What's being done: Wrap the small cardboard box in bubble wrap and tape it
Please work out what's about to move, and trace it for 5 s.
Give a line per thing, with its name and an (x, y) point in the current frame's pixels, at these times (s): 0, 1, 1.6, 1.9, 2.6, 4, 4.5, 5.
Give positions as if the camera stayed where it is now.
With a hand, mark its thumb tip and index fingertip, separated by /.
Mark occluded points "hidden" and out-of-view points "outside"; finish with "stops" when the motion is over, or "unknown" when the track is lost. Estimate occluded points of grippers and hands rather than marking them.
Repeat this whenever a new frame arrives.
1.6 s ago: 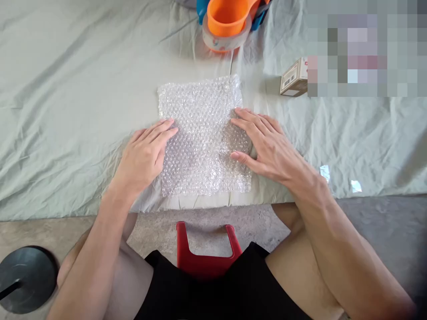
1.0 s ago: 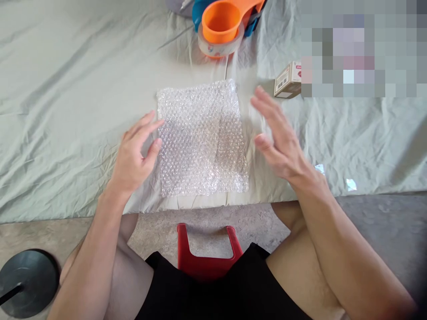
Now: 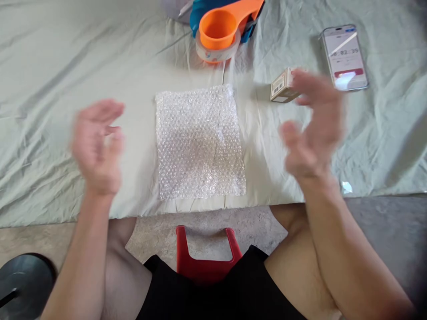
small printed cardboard box: (285, 86) (296, 81) (203, 141) (201, 141) (202, 141) (200, 141) (200, 141) (197, 142)
right hand: (327, 110)/(351, 56) (280, 90)/(293, 60) (209, 150)/(194, 129) (209, 152)/(196, 127) (208, 153)/(196, 130) (222, 131)/(218, 125) (208, 150)/(196, 136) (204, 148)/(191, 138)

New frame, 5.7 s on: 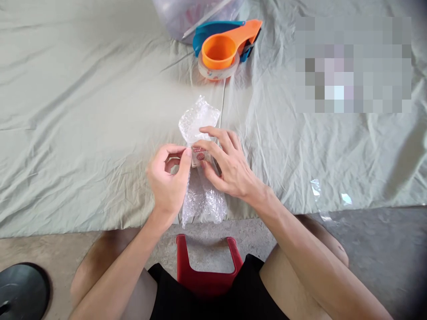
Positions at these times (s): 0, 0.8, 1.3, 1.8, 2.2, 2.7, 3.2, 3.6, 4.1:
clear bubble wrap sheet: (201, 164) (205, 162) (204, 161) (212, 166) (212, 178) (209, 182) (207, 184) (205, 183) (201, 178)
small printed cardboard box: (198, 156) (204, 155) (203, 158) (207, 160) hidden hidden hidden hidden hidden
left hand: (189, 148)/(190, 152) (198, 151)/(197, 140) (203, 153)/(197, 151) (211, 154)/(208, 151) (195, 157)/(205, 153) (197, 159)/(205, 165) (186, 173)/(207, 155) (186, 171)/(210, 153) (198, 169)/(208, 158)
right hand: (204, 160)/(192, 148) (216, 156)/(207, 139) (209, 152)/(217, 139) (204, 155)/(207, 148) (215, 159)/(203, 148) (223, 165)/(205, 166) (229, 172)/(205, 164) (222, 167)/(203, 164) (214, 172)/(205, 168)

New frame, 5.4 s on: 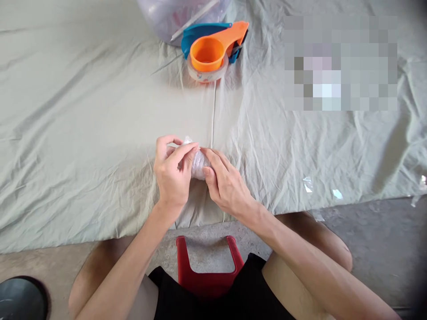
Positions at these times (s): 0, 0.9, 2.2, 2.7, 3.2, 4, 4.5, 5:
clear bubble wrap sheet: (198, 163) (198, 165) (203, 169) (205, 168) (205, 169) (205, 170) (199, 167) (196, 162)
strip of clear tape: (308, 186) (308, 186) (308, 186) (308, 186) (313, 188) (212, 160) (199, 149) (197, 152)
left hand: (195, 145)/(196, 147) (216, 184)/(196, 136) (214, 180)/(203, 147) (212, 185)/(218, 151) (217, 182)/(209, 151) (198, 167)/(211, 150) (200, 176)/(210, 160) (201, 176)/(212, 158)
right hand: (205, 168)/(194, 150) (205, 169)/(193, 145) (330, 195)/(345, 179) (315, 208)/(309, 210) (317, 206)/(325, 205) (232, 139)/(231, 140) (214, 143)/(204, 145) (206, 148)/(199, 154)

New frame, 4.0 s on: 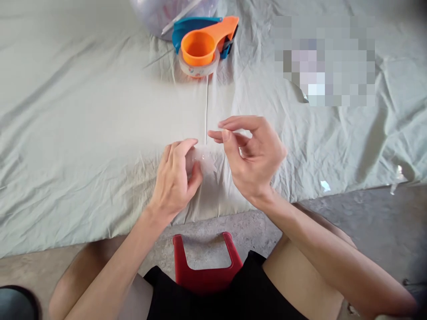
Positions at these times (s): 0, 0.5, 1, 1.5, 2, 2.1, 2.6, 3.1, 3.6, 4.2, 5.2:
clear bubble wrap sheet: (199, 163) (192, 160) (189, 155) (190, 154) (194, 159) (195, 159) (191, 161) (198, 160) (194, 160) (192, 163) (192, 166)
strip of clear tape: (206, 151) (191, 141) (189, 144) (189, 144) (193, 149) (190, 149) (187, 145) hidden hidden hidden hidden
left hand: (192, 161)/(204, 142) (194, 169)/(203, 152) (195, 169)/(206, 150) (193, 166)/(202, 157) (193, 166)/(202, 157) (193, 165)/(203, 157) (195, 162)/(203, 149) (194, 164)/(202, 162) (194, 164)/(199, 164) (197, 166)/(187, 150) (199, 175)/(183, 152)
right hand: (225, 129)/(224, 130) (207, 135)/(197, 137) (200, 141)/(192, 147) (199, 144)/(194, 150) (200, 145)/(194, 153) (199, 145)/(194, 152) (204, 152)/(195, 162) (192, 151)/(185, 150) (194, 150)/(186, 155) (201, 150)/(188, 150) (197, 166)/(191, 130)

